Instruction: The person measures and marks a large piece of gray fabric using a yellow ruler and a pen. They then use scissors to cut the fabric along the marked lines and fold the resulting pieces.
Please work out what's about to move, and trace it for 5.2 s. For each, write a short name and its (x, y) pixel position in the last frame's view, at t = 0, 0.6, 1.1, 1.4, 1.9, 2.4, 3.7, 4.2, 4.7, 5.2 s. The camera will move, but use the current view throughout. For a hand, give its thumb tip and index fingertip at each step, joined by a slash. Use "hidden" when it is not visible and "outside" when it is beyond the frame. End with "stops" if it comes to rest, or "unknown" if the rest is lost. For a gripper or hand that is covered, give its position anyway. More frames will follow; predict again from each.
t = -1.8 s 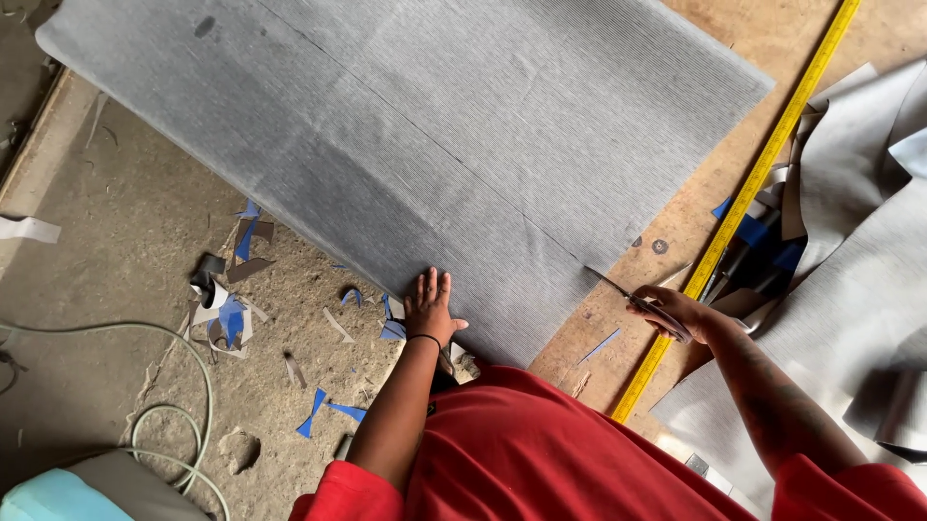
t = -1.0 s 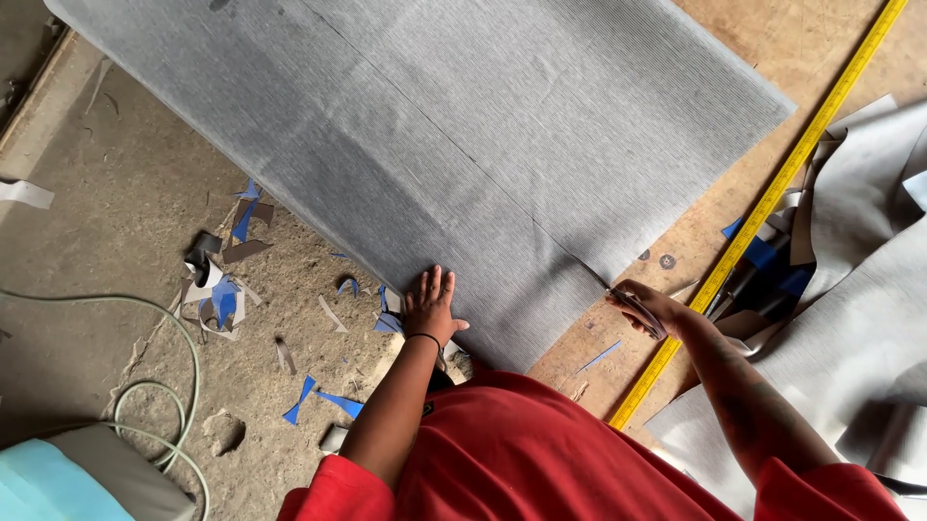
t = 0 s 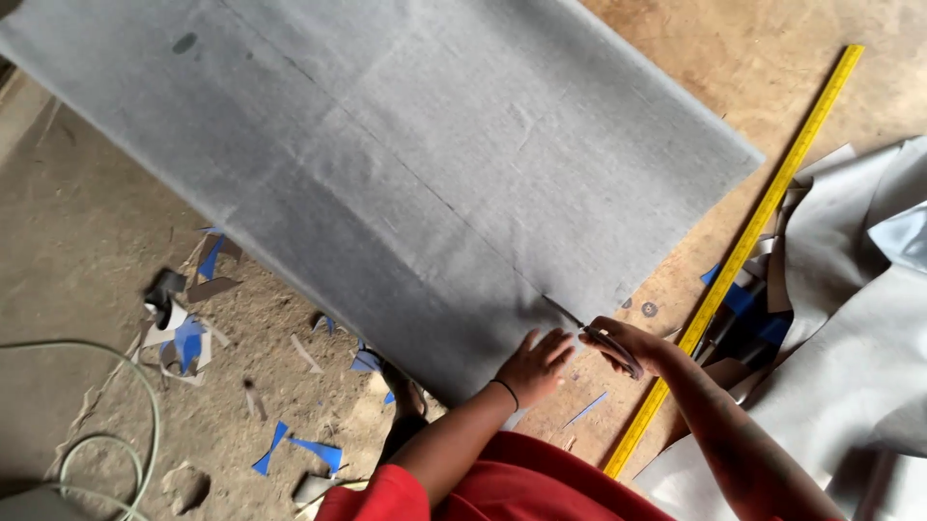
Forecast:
scissors with dark red handles: (594, 334) (587, 330) (574, 321) (564, 312) (539, 289) (500, 258) (425, 180) (419, 182) (382, 146) (347, 114)
left hand: (560, 378)/(574, 348) (579, 386)/(576, 327) (578, 387)/(571, 331) (579, 389)/(575, 324) (580, 387)/(578, 325) (582, 388)/(582, 318) (545, 321)/(560, 296) (477, 277)/(490, 240) (479, 274)/(493, 239) (476, 275)/(490, 246)
right hand: (581, 341)/(585, 341) (575, 337)/(580, 333) (566, 327)/(569, 322) (560, 319)/(562, 316) (525, 293)/(531, 291) (485, 259)/(494, 261) (407, 178)/(422, 190) (403, 181)/(416, 185) (367, 146)/(382, 155) (331, 114)/(347, 126)

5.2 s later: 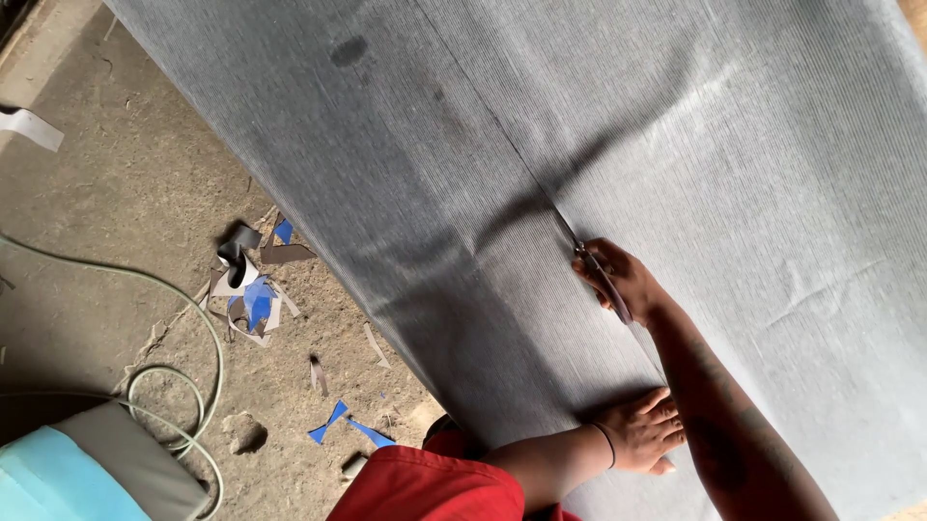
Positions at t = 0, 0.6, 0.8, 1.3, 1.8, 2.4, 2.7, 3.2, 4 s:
scissors with dark red handles: (591, 262) (557, 203) (555, 199) (542, 178) (545, 194) (535, 188) (524, 171) (503, 133) (467, 75)
left hand: (676, 470)/(694, 428) (679, 469)/(694, 427) (679, 468)/(698, 423) (680, 468)/(694, 431) (593, 327)/(617, 292) (590, 332)/(611, 297) (588, 335)/(603, 305) (592, 332)/(601, 311) (588, 326)/(605, 313)
right hand: (574, 263)/(578, 266) (539, 204)/(551, 218) (537, 198)/(546, 209) (524, 177)/(532, 189) (519, 190)/(533, 192) (512, 185)/(525, 190) (501, 172)/(513, 185) (483, 130)/(494, 149) (444, 68)/(459, 94)

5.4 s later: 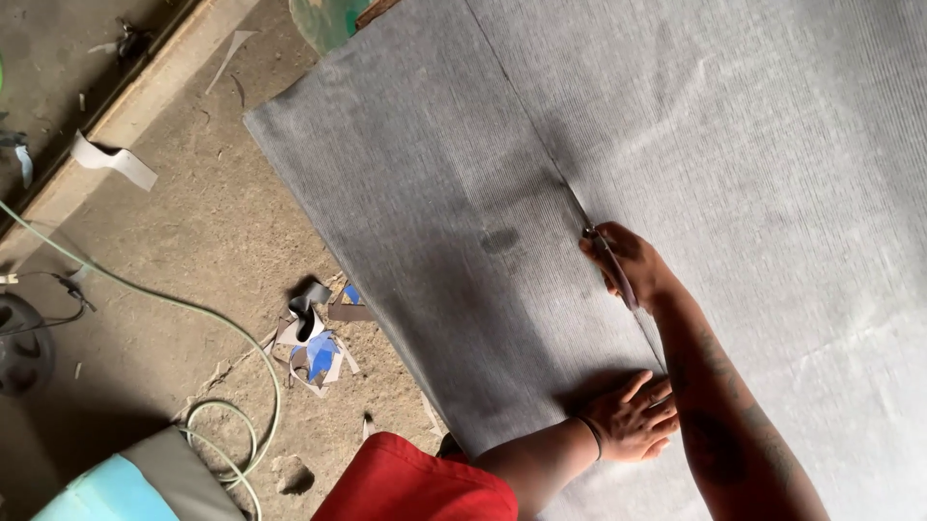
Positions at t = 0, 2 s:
scissors with dark red handles: (598, 245) (669, 203)
right hand: (579, 241)/(589, 259) (646, 219)/(669, 197)

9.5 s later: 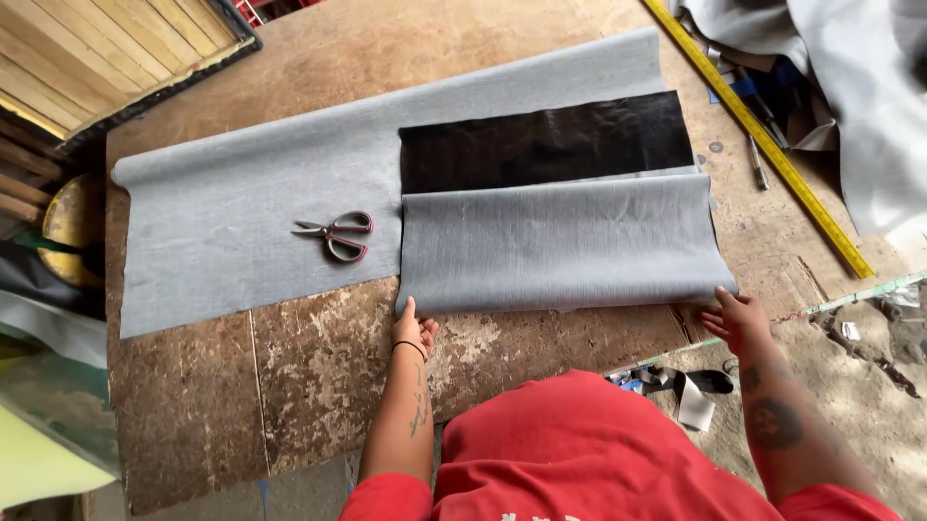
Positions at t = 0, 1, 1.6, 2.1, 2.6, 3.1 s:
gray fabric piece with black backing: (558, 217) (550, 265) (546, 257) (534, 269) (538, 243) (554, 234)
left hand: (411, 298)/(426, 318) (373, 255)/(380, 264) (412, 307)/(415, 318) (374, 263)/(383, 269) (431, 276)/(443, 297) (464, 247)/(458, 247)
right hand: (714, 287)/(723, 298) (788, 239)/(795, 234) (685, 302)/(688, 312) (712, 260)/(722, 266) (689, 267)/(695, 284) (705, 238)/(708, 233)

